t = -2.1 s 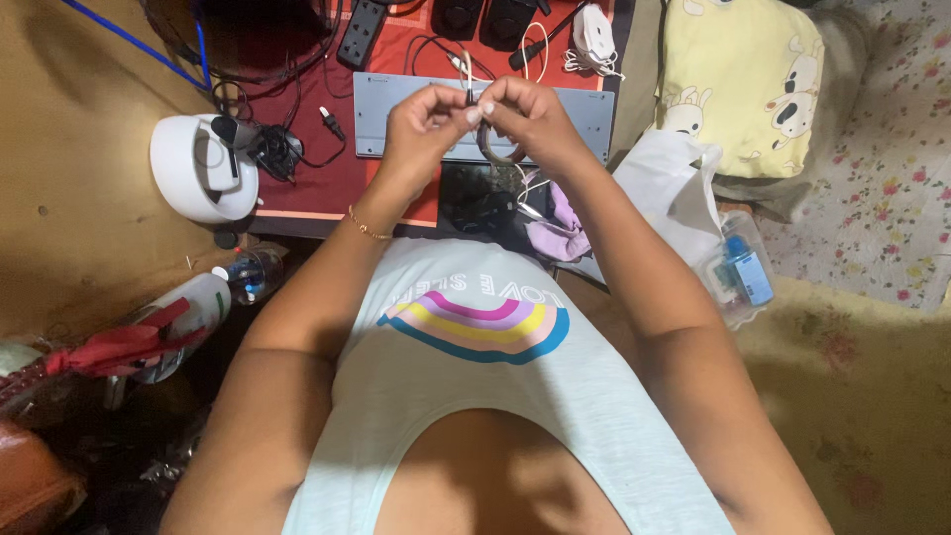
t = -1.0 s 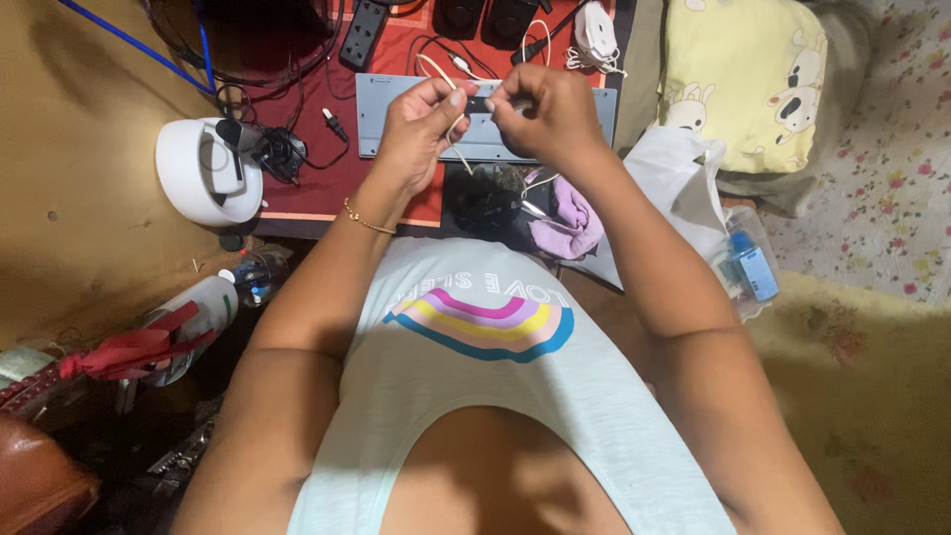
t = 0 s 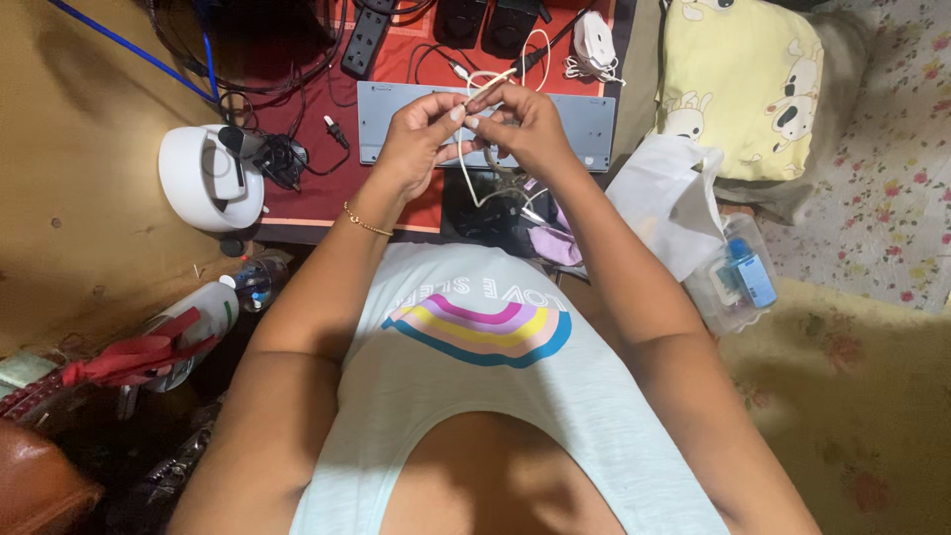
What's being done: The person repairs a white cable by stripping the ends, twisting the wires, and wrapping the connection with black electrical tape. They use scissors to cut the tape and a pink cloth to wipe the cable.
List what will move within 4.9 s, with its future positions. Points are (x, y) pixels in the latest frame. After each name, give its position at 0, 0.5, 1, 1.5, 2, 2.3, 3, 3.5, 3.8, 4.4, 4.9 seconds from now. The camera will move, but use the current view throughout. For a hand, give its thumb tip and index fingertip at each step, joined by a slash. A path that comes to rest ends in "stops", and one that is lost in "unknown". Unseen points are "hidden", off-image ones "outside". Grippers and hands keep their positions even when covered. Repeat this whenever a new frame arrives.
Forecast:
white cable: (465, 107) (467, 102) (472, 105) (464, 100) (461, 98) (466, 107) (470, 109) (432, 115) (415, 97) (420, 98) (438, 103)
roll of black electrical tape: (504, 149) (502, 146) (507, 147) (480, 140) (477, 130) (498, 124) (496, 128) (455, 125) (439, 111) (448, 115) (463, 117)
pink cloth: (556, 241) (556, 241) (556, 241) (556, 241) (556, 241) (556, 241) (556, 241) (556, 241) (633, 208) (639, 149) (575, 109)
left hand: (460, 111)/(468, 107) (457, 104)/(459, 100) (460, 119)/(462, 111) (456, 106)/(471, 111) (454, 101)/(466, 102) (466, 113)/(465, 115) (468, 117)/(472, 113) (435, 110)/(439, 111) (417, 95)/(422, 94) (422, 98)/(425, 101) (431, 105)/(440, 104)
right hand: (472, 122)/(475, 113) (470, 115)/(472, 112) (472, 117)/(490, 99) (507, 117)/(484, 112) (486, 128)/(483, 132) (483, 129)/(502, 133) (489, 133)/(494, 122) (592, 188)/(592, 183) (571, 234)/(574, 220) (640, 166)/(647, 149) (585, 236)/(589, 214)

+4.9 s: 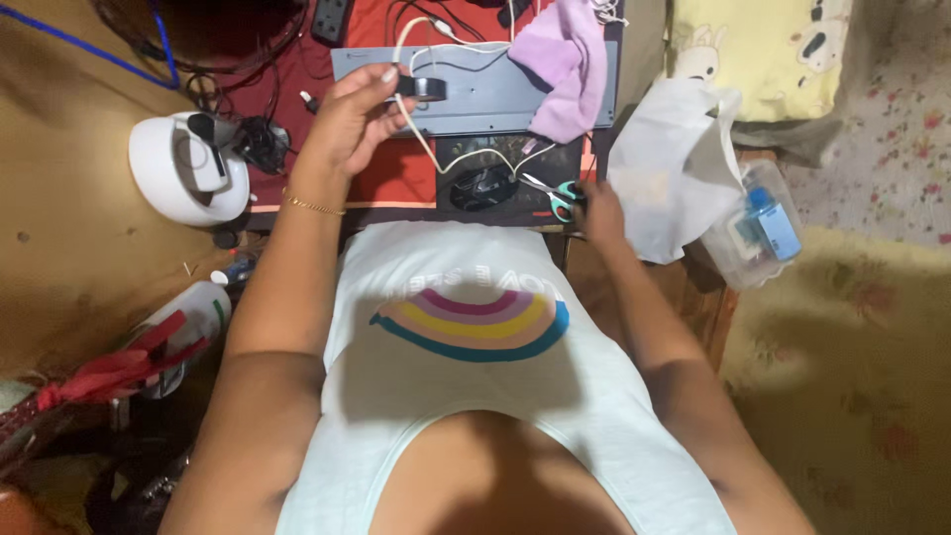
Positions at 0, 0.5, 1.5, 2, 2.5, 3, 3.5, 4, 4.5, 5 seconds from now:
white cable: (395, 74) (417, 94) (432, 107) (428, 110) (424, 91) (426, 78) (426, 80) (430, 79) (434, 76) (416, 65)
roll of black electrical tape: (422, 88) (445, 109) (461, 122) (458, 137) hidden hidden hidden hidden hidden hidden
teal-handled scissors: (557, 196) (550, 203) (450, 163) (445, 159) (485, 120) (442, 134) stops
left hand: (388, 77)/(399, 75) (410, 92)/(421, 90) (431, 99)/(435, 102) (426, 103)/(431, 108) (409, 80)/(424, 84) (418, 67)/(427, 63) (414, 77)/(432, 60) (420, 84)/(438, 52) (438, 98)/(436, 67) (421, 81)/(416, 56)
right hand: (577, 202)/(580, 179) (565, 214)/(574, 201) (469, 160)/(453, 181) (446, 165)/(450, 175) (506, 142)/(520, 121) (466, 87)/(462, 94) (440, 81)/(444, 85) (435, 82)/(439, 84) (438, 84)/(446, 81) (448, 80)/(452, 78)

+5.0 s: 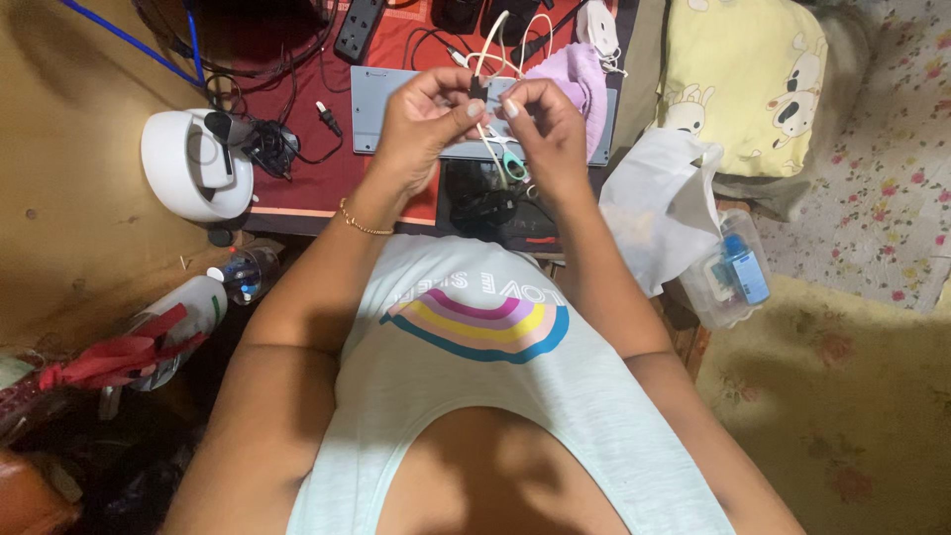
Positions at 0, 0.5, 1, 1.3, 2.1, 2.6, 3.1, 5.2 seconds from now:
white cable: (477, 89) (494, 99) (493, 102) (492, 99) (504, 89) (508, 92) (516, 89) (525, 122)
left hand: (480, 105)/(477, 81) (501, 124)/(501, 80) (488, 97)/(494, 96) (491, 104)/(497, 106) (503, 88)/(499, 85) (506, 82)/(497, 85) (517, 88)/(508, 92) unknown
right hand: (506, 106)/(508, 106) (509, 105)/(507, 101) (509, 104)/(515, 107) (506, 103)/(499, 112) (532, 110)/(524, 96) (503, 103)/(520, 90) (522, 95)/(524, 97) (549, 149)/(536, 161)

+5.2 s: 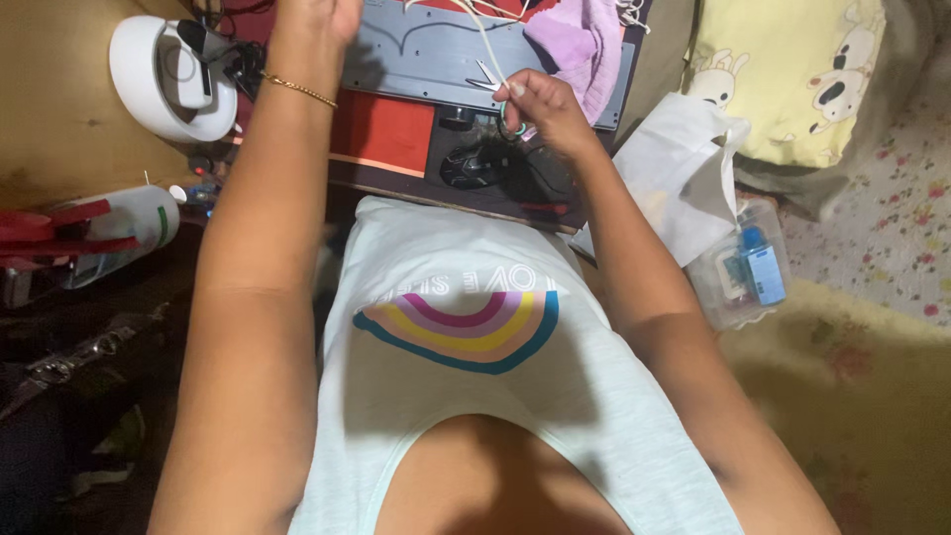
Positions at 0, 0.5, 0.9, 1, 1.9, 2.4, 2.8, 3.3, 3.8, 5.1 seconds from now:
white cable: (490, 52) (505, 50) (522, 51) (537, 55) (499, 102) (501, 111) (486, 117) (453, 102) (494, 133) (476, 98)
right hand: (513, 86)/(500, 100) (535, 92)/(524, 111) (544, 95)/(530, 109) (546, 91)/(531, 102) (528, 129)/(521, 118) (511, 138)/(509, 134) (538, 152)/(528, 136) (579, 113)/(577, 105) (522, 66)/(502, 67) (510, 197)/(509, 178)

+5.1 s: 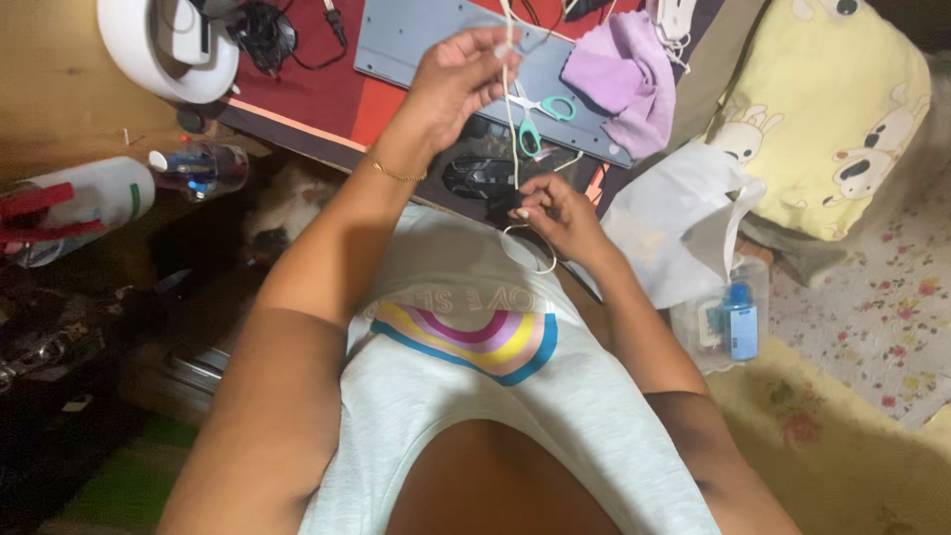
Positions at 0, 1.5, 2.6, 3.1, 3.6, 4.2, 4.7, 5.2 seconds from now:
white cable: (510, 104) (567, 24) (562, 54) (563, 45) (581, 49) (589, 58) (598, 60) (624, 66)
left hand: (503, 49)/(511, 36) (526, 79)/(520, 27) (515, 101)/(535, 84) (486, 112)/(500, 94) (485, 124)/(498, 107) (489, 122)/(498, 113) (492, 133)/(502, 115) (550, 101)/(556, 119)
right hand: (524, 209)/(527, 190) outside unknown

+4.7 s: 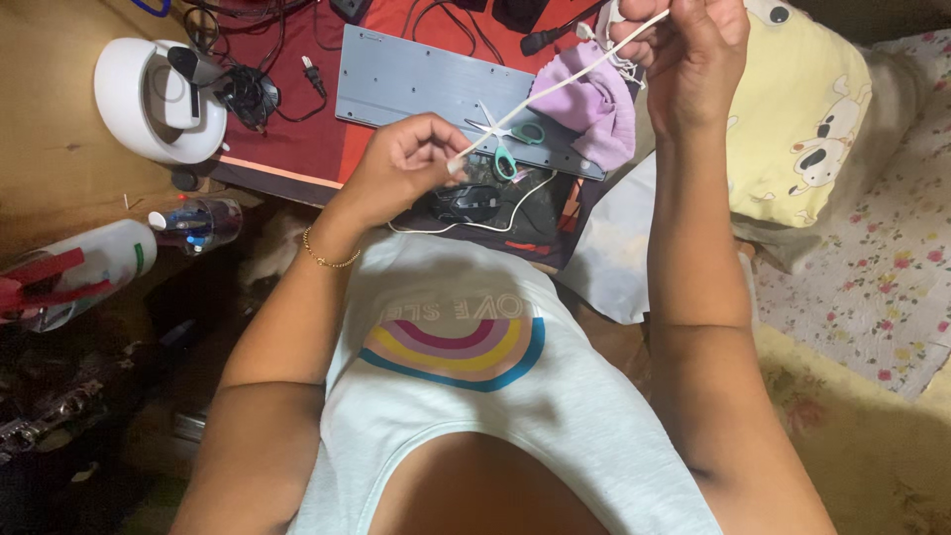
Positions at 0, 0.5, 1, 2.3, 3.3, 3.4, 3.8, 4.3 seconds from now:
white cable: (553, 89) (578, 92) (583, 92) (591, 98) (586, 96) stops
left hand: (461, 165)/(469, 147) (510, 131)/(519, 147) (506, 152)/(524, 147) (511, 154)/(523, 152) (501, 148)/(514, 150) (490, 145)/(510, 148) (489, 142)/(503, 143) (491, 149)/(495, 141)
right hand: outside (690, 0)/outside (694, 4)/outside (688, 11)/outside (684, 15)/outside (684, 16)/outside (693, 15)/outside (686, 25)/outside

